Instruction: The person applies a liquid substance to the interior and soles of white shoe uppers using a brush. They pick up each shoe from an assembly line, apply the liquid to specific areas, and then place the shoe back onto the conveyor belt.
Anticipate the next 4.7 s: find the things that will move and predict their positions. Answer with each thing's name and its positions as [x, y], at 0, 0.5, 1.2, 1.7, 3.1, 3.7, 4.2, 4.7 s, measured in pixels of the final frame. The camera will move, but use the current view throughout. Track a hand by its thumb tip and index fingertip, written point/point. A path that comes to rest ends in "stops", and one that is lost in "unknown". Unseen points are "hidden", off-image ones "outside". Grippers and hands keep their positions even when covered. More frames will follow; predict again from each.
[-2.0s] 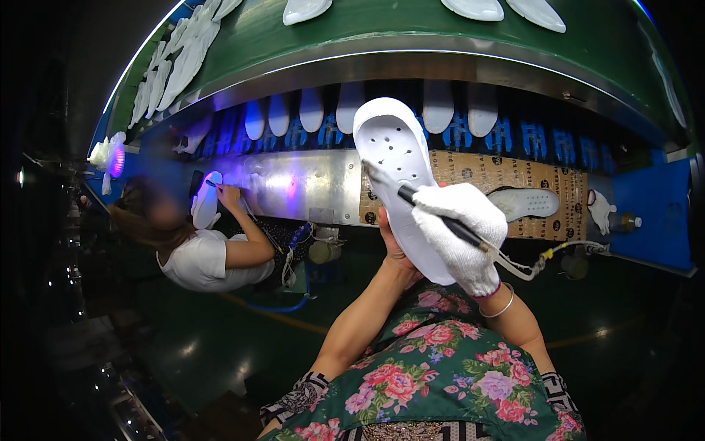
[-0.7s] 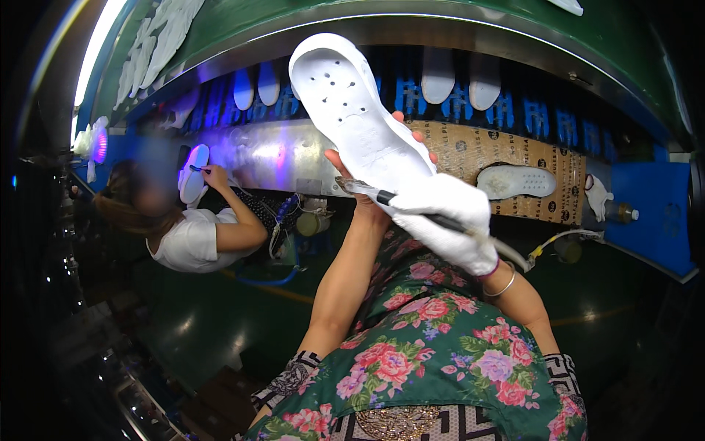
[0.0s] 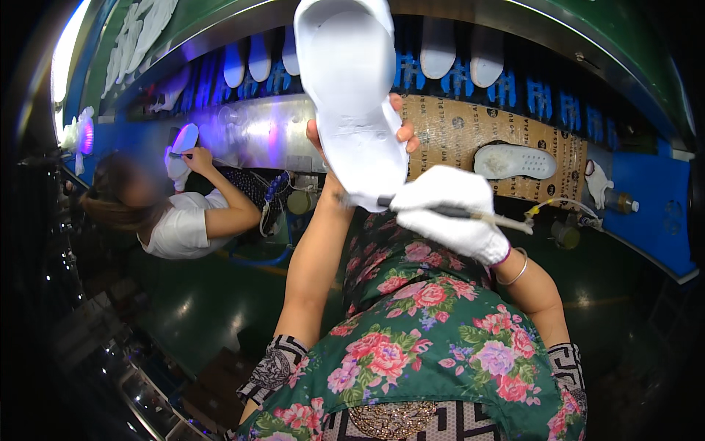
glue brush with black handle: [402, 204] [397, 193] [382, 217] [382, 214] [449, 95] [454, 140] stops
white perforated shoe sole: [352, 99] [392, 102] [437, 113] [430, 123] [390, 137] [258, 121] outside outside
left hand: [301, 121]/[380, 82] [301, 112]/[409, 105] [344, 85]/[427, 95] [356, 82]/[421, 95] [354, 128]/[403, 119] [210, 155]/[297, 97] [221, 11]/outside outside
right hand: [403, 220]/[397, 207] [402, 214]/[393, 198] [392, 233]/[381, 222] [397, 231]/[388, 219] [432, 97]/[429, 86] [470, 140]/[467, 126] [474, 140]/[470, 129] [472, 142]/[469, 132]

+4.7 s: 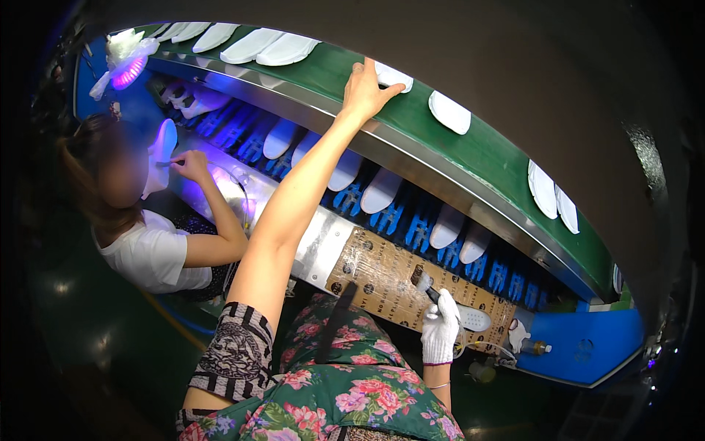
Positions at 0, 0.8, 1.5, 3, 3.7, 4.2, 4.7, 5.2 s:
glue brush with black handle: [434, 295] [439, 301] [430, 313] [429, 300] [401, 311] [379, 337] [382, 322] [364, 331]
white perforated shoe sole: [390, 76] [413, 76] stops
white perforated shoe sole: [289, 50] [269, 119] [378, 326] [402, 298] [372, 268] [366, 256] [366, 250] [389, 263]
left hand: [401, 88]/[376, 50] [204, 155]/[197, 153] [366, 272]/[385, 278] [360, 274]/[393, 266] [312, 249]/[388, 261] [302, 231]/[379, 257] [307, 218]/[380, 237] [370, 228]/[395, 243]
right hand: [445, 299]/[444, 291] [450, 303]/[448, 295] [434, 324]/[434, 311] [423, 314]/[429, 303] [397, 325]/[398, 314] [379, 346]/[381, 337] [378, 336]/[380, 325] [360, 347]/[360, 339]

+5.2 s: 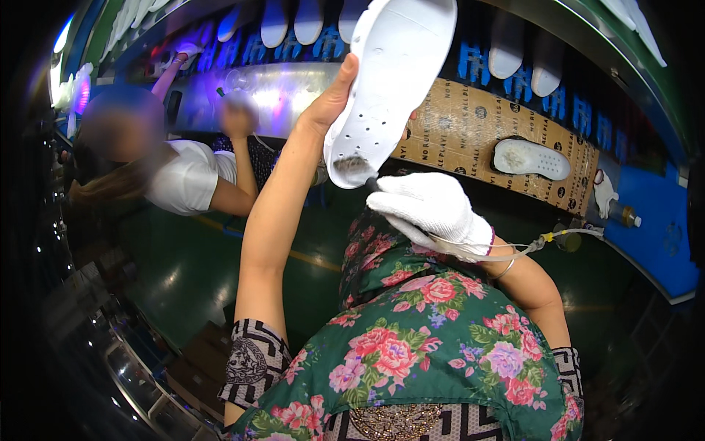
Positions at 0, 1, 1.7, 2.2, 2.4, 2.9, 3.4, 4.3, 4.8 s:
glue brush with black handle: [382, 190] [373, 179] [433, 133] [434, 149] [438, 118] [437, 119] [452, 108] [418, 146] [420, 153]
white perforated shoe sole: [388, 88] [391, 92] [393, 139] [393, 123] [399, 121] [420, 124] [409, 103] [380, 67] [374, 65]
left hand: [346, 54]/[410, 68] [393, 51]/[401, 73] [364, 115]/[407, 105] [334, 134]/[410, 97] [341, 130]/[412, 100] [383, 140]/[437, 119] [367, 116]/[432, 94] [329, 95]/[426, 63] [321, 84]/[402, 51]
right hand: [385, 212]/[374, 201] [382, 198]/[372, 189] [436, 144]/[433, 128] [436, 171]/[438, 151] [444, 149]/[446, 123] [444, 154]/[443, 114] [440, 146]/[453, 104] [423, 165]/[423, 147] [416, 179]/[416, 156]

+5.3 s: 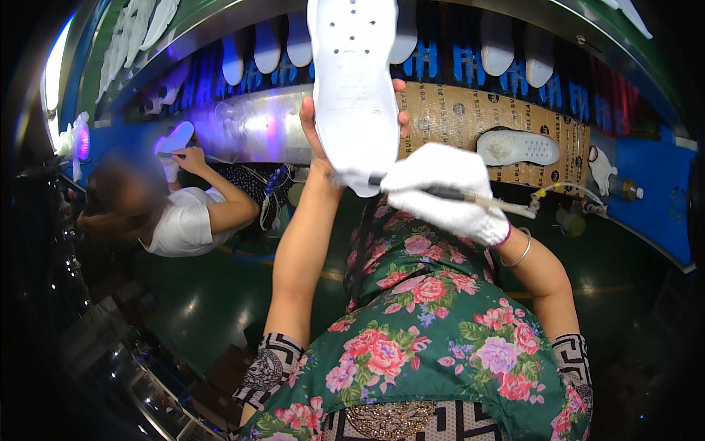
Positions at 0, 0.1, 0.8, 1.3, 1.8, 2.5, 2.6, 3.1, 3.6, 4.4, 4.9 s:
glue brush with black handle: [391, 183] [391, 171] [379, 193] [368, 179] [363, 167] [370, 150] [397, 136] [433, 115] [427, 123] [452, 124] [481, 133]
white perforated shoe sole: [355, 88] [359, 84] [388, 81] [390, 77] [350, 68] [345, 117] [314, 119] outside outside outside outside
left hand: [294, 101]/[379, 66] [295, 90]/[382, 60] [295, 66]/[407, 59] [300, 69]/[401, 58] [275, 67]/[364, 42] [297, 123]/[345, 100] [260, 140]/[324, 97] outside outside [413, 165]/[465, 133] [414, 254]/[462, 331]
right hand: [397, 199]/[391, 185] [394, 193]/[385, 179] [386, 213]/[379, 201] [378, 202]/[367, 189] [367, 178]/[364, 163] [378, 159]/[366, 145] [407, 147]/[402, 131] [443, 116]/[442, 105] [436, 123]/[435, 113] [463, 125]/[460, 118] [492, 137]/[490, 126]

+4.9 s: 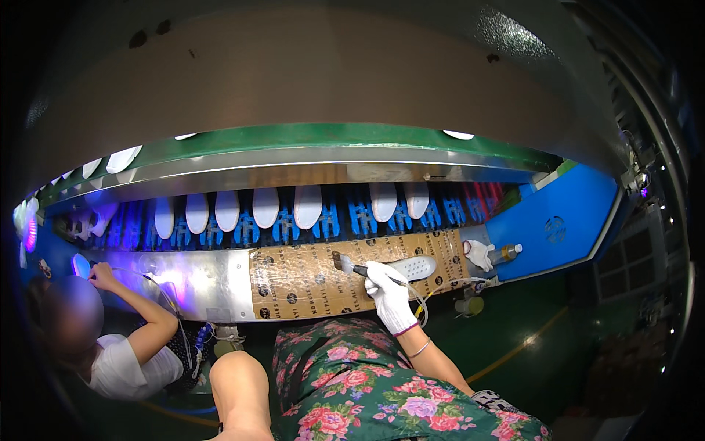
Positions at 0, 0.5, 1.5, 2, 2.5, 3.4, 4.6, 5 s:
glue brush with black handle: [365, 271] [361, 274] [350, 269] [355, 265] [285, 300] [284, 289] [268, 348] [271, 337]
white perforated shoe sole: [123, 159] [123, 159] [128, 158] [146, 243] [285, 342] [296, 315] [238, 305] [216, 297]
left hand: [332, 321]/[348, 319] [259, 428]/outside [126, 172]/[114, 168] [101, 291]/[95, 285] [242, 293]/[262, 278] [255, 320]/[297, 290] [194, 318]/[261, 285] [186, 314]/[246, 275]
right hand: [373, 271]/[370, 264] [369, 272]/[367, 267] [358, 266]/[356, 260] [366, 264]/[361, 256] [292, 303]/[285, 292] [296, 312]/[279, 295] [278, 360]/[267, 350] [281, 350]/[271, 338]

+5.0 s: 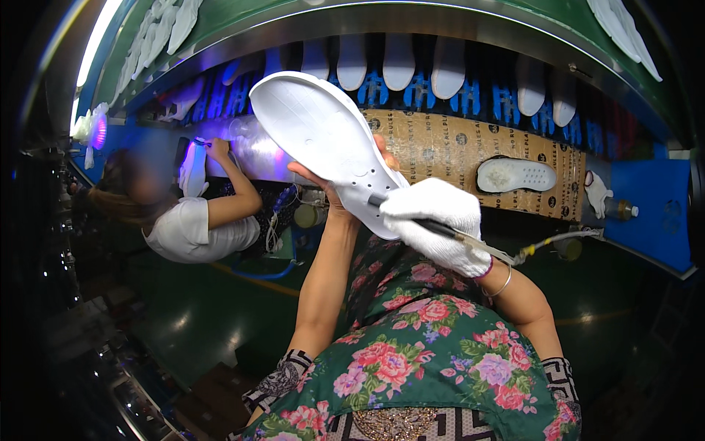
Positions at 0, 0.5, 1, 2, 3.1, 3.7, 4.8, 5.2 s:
glue brush with black handle: [389, 206] [374, 233] [372, 212] [359, 236] [388, 189] [382, 155] [358, 177] [353, 195]
white perforated shoe sole: [328, 152] [320, 143] [327, 127] [391, 151] [375, 181] [371, 163] [351, 132] [337, 124]
left hand: [288, 169]/[370, 131] [273, 153]/[361, 127] [270, 124]/[361, 102] [383, 109]/[400, 131] [333, 166]/[368, 147] [317, 181]/[380, 146] [313, 165]/[379, 124] [294, 159]/[370, 115]
right hand: [395, 225]/[390, 208] [381, 252]/[369, 243] [376, 229]/[370, 216] [366, 244]/[354, 234] [393, 201]/[387, 189] [388, 179]/[383, 161] [369, 197]/[360, 179] [363, 209]/[357, 192]

